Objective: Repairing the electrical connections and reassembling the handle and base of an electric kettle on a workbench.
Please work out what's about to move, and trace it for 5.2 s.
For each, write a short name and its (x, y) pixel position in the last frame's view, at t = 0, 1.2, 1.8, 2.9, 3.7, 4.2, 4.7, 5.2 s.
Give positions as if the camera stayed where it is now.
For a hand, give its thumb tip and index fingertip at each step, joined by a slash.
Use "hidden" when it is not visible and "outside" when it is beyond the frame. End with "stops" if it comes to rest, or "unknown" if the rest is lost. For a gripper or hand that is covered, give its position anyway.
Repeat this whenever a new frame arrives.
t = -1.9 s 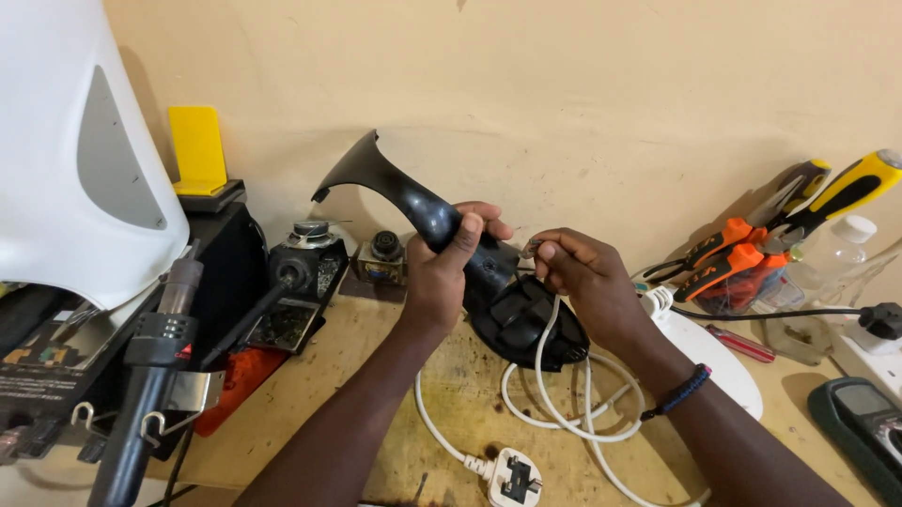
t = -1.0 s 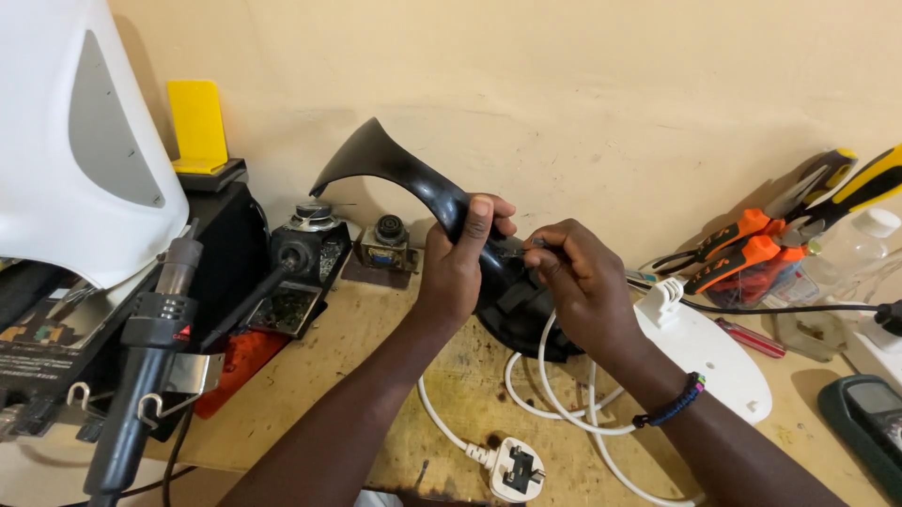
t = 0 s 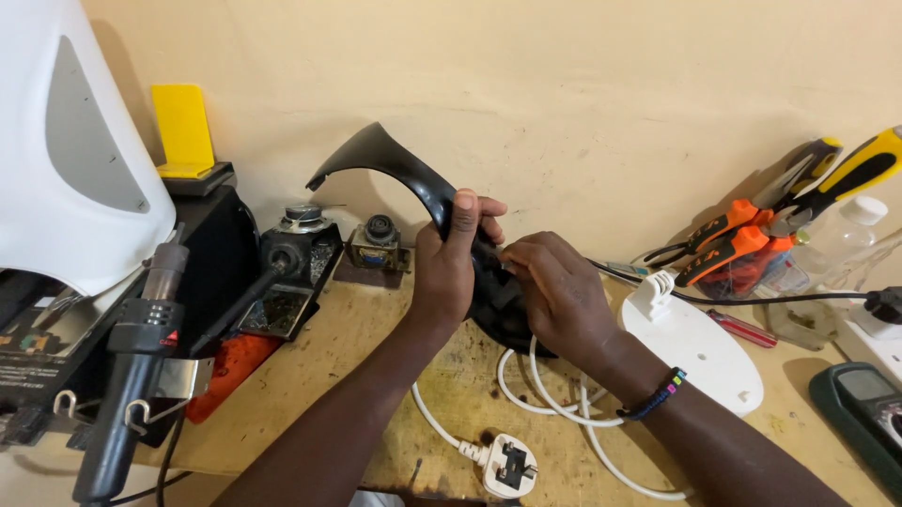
black curved kettle handle cover: (426, 184) (437, 180) (432, 178) (426, 188) (421, 187) (427, 188) (433, 183) (394, 176)
left hand: (462, 192)/(503, 206) (489, 203)/(509, 220) (479, 201)/(508, 214) (462, 196)/(501, 208) (467, 198)/(501, 204) (475, 205)/(505, 200) (479, 198)/(501, 195) (450, 168)/(477, 176)
right hand: (514, 258)/(498, 256) (508, 270)/(503, 262) (510, 264)/(504, 260) (506, 260)/(498, 241) (516, 255)/(500, 231) (519, 253)/(513, 244) (518, 249)/(514, 244) (567, 220)/(569, 216)

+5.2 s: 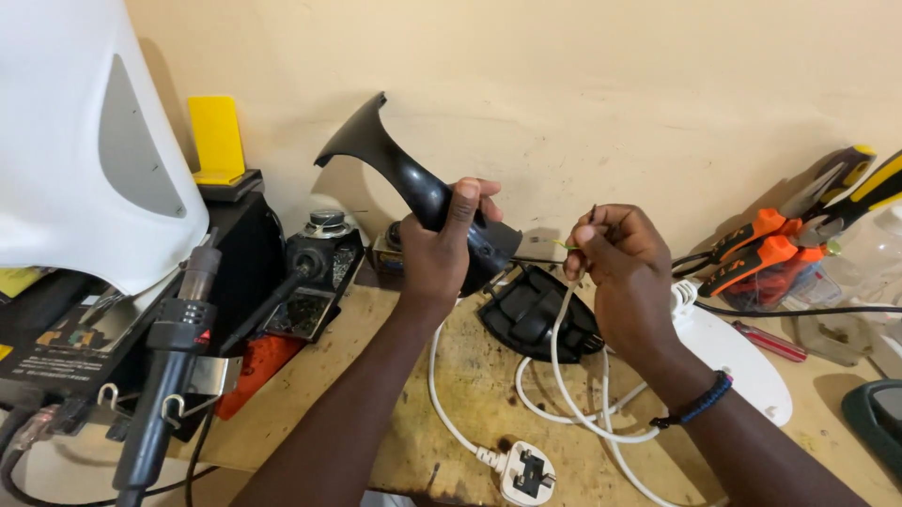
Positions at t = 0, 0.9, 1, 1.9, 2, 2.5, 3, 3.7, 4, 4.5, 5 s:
black curved kettle handle cover: (414, 184) (428, 216) (442, 225) (456, 199) (453, 192) (465, 198) (461, 198) (466, 196) (466, 198) (472, 196) (477, 200)
white power cord with plug: (569, 399) (551, 403) (560, 425) stops
left hand: (469, 177)/(495, 185) (518, 246)/(528, 225) (524, 252)/(533, 221) (506, 247)/(496, 239) (503, 247)/(493, 239) (511, 245)/(500, 245) (508, 250)/(501, 248) (511, 250)/(501, 239) (509, 247)/(501, 240) (512, 250)/(502, 246) (518, 252)/(506, 254)
right hand: (585, 229)/(587, 225) (544, 253)/(536, 248) (584, 221)/(572, 215) (765, 212)/(799, 206) (786, 191)/(840, 189) (796, 186)/(845, 189) outside (782, 206)/(797, 226) (726, 232)/(742, 255) (695, 239)/(728, 240) (674, 241)/(719, 244)

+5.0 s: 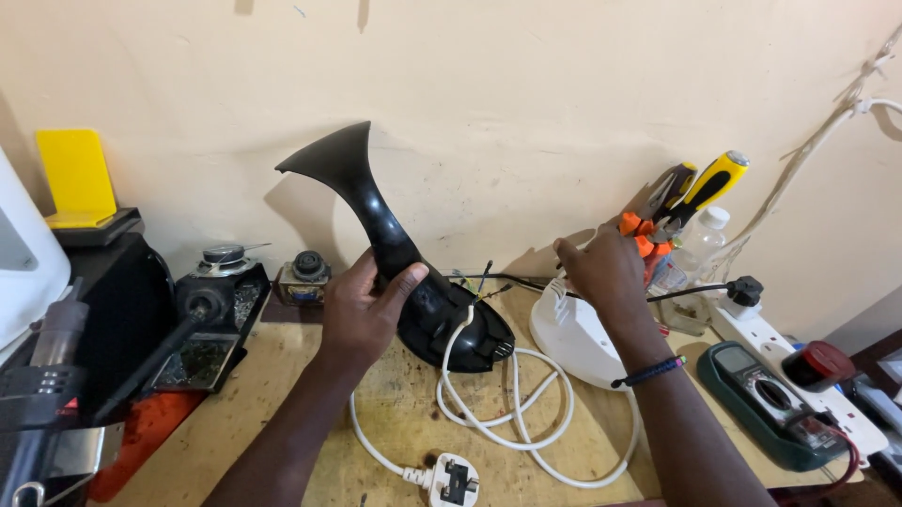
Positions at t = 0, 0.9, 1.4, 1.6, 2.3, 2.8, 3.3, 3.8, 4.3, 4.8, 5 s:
black curved kettle handle cover: (378, 220) (377, 215) (381, 221) (380, 218) (316, 209) (320, 212) (350, 207) (355, 222) (403, 202) (431, 200) (421, 194)
orange-handled needle-nose pliers: (630, 224) (636, 216) (644, 199) (625, 186) (434, 317) (432, 320) (445, 312) (455, 295) (449, 299) (462, 317) (458, 316)
left hand: (421, 265)/(411, 269) (425, 267)/(415, 265) (425, 265)/(417, 270) (424, 265)/(416, 264) (383, 240)/(377, 237) (390, 243)/(389, 240) (403, 257)/(397, 236) (427, 266)/(423, 241) (424, 271)/(424, 273) (429, 275)/(427, 285) (423, 270)/(426, 274)
right hand: (558, 245)/(593, 244) (582, 223)/(587, 214) (600, 220)/(600, 206) (589, 221)/(587, 212) (426, 332)/(419, 333) (428, 327)/(423, 334) (439, 327)/(434, 326) (451, 303)/(448, 300) (495, 329)/(467, 307) (457, 341)/(457, 301) (450, 341)/(448, 327)

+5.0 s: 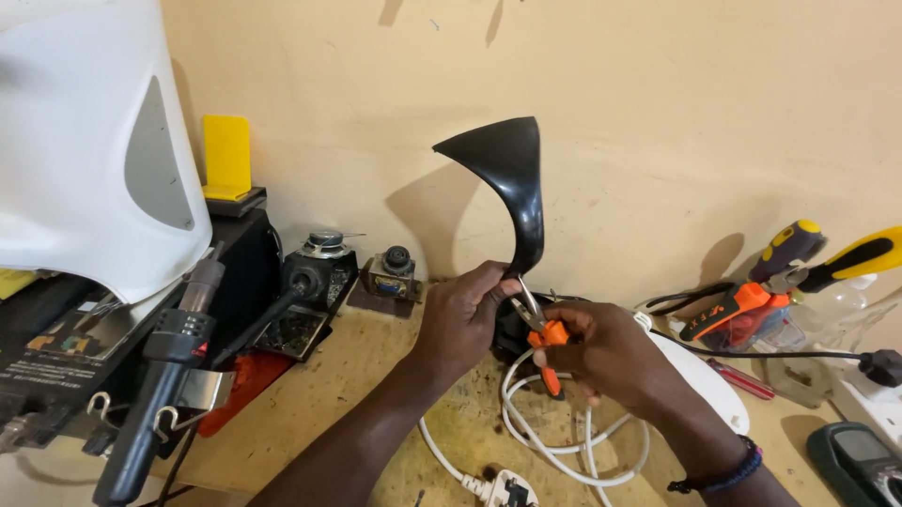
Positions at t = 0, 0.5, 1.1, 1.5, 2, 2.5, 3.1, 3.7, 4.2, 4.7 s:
black curved kettle handle cover: (523, 206) (471, 220) (496, 225) (475, 227) (492, 225) (487, 221) (467, 226) (485, 226) (510, 205) (484, 207)
orange-handled needle-nose pliers: (547, 332) (545, 321) (556, 328) (550, 320) (552, 332) (550, 323) (555, 313) (548, 328) (552, 329) (569, 317)
left hand: (514, 281)/(516, 285) (503, 279)/(514, 267) (522, 290)/(534, 277) (510, 282)/(518, 254) (519, 280)/(529, 276) (514, 278)/(527, 265) (505, 277)/(509, 240) (513, 277)/(525, 271) (508, 274)/(504, 294) (515, 277)/(515, 261)
right hand: (529, 356)/(528, 342) (538, 329)/(531, 334) (552, 346)/(557, 334) (545, 319)/(553, 323) (548, 337)/(554, 328) (545, 330)/(549, 323) (556, 312)/(556, 317) (544, 339)/(545, 311) (541, 352)/(536, 321) (567, 342)/(554, 300)

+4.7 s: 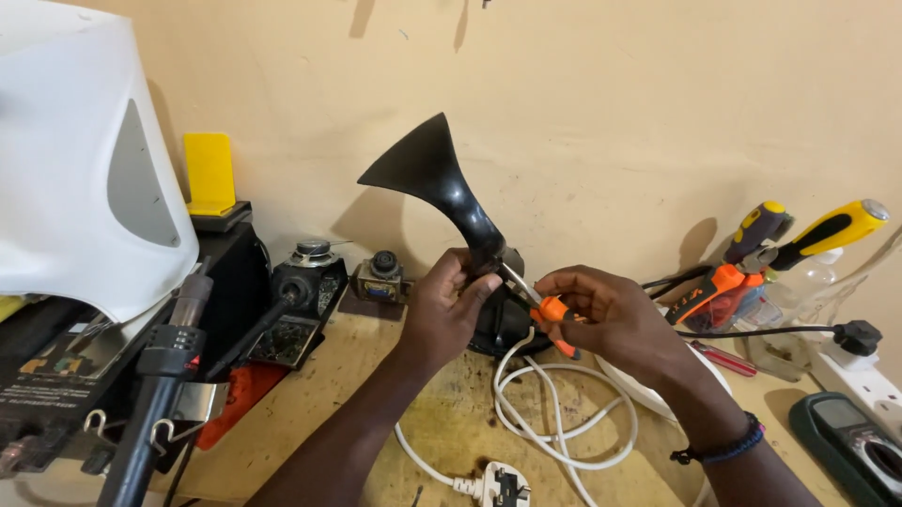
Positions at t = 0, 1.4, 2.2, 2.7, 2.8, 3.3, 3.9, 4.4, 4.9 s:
black curved kettle handle cover: (462, 208) (429, 271) (425, 332) (428, 339) (429, 329) (443, 357) (385, 274) (423, 240) (444, 241)
orange-handled needle-nose pliers: (551, 310) (562, 300) (561, 296) (556, 306) (550, 318) (571, 304) (591, 295) (616, 266) (810, 133)
left hand: (497, 274)/(496, 259) (508, 280)/(502, 238) (500, 289)/(503, 240) (507, 296)/(499, 234) (510, 296)/(508, 234) (523, 302)/(513, 241) (456, 266)/(453, 225) (469, 280)/(481, 225) (484, 286)/(503, 254)
right hand: (551, 334)/(536, 295) (554, 265)/(538, 275) (539, 289)/(538, 271) (525, 306)/(527, 279) (528, 320)/(526, 289) (573, 262)/(543, 274) (548, 294)/(558, 263) (598, 268)/(585, 239) (808, 121)/(807, 105)

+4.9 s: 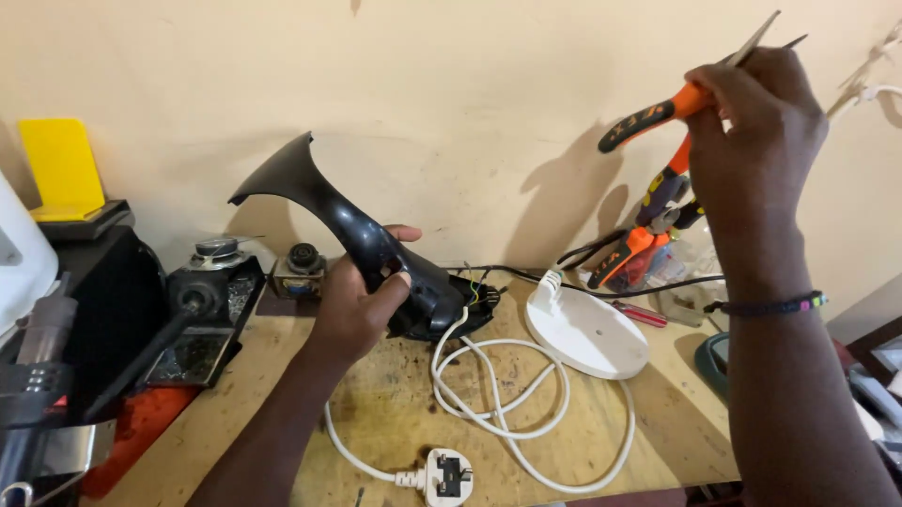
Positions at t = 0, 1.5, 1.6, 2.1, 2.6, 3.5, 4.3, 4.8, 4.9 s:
black curved kettle handle cover: (355, 230) (332, 214) (322, 210) (322, 220) (331, 221) (341, 231) (341, 233) (358, 261) (364, 266)
orange-handled needle-nose pliers: (698, 99) (615, 198) stops
left hand: (403, 274)/(421, 238) (395, 264)/(397, 226) (382, 261)/(386, 222) (384, 249)/(382, 206) (401, 256)/(396, 211) (415, 261)/(404, 214) (419, 269)/(409, 226) (439, 278)/(437, 230) (440, 281)/(441, 238)
right hand: (696, 88)/(694, 72) (483, 246)/(469, 241) (486, 249)/(474, 246) (455, 280)/(454, 279) (441, 281)/(443, 273) (441, 289)/(454, 235) (456, 276)/(443, 268) (453, 276)/(452, 271) (453, 279)/(449, 274)

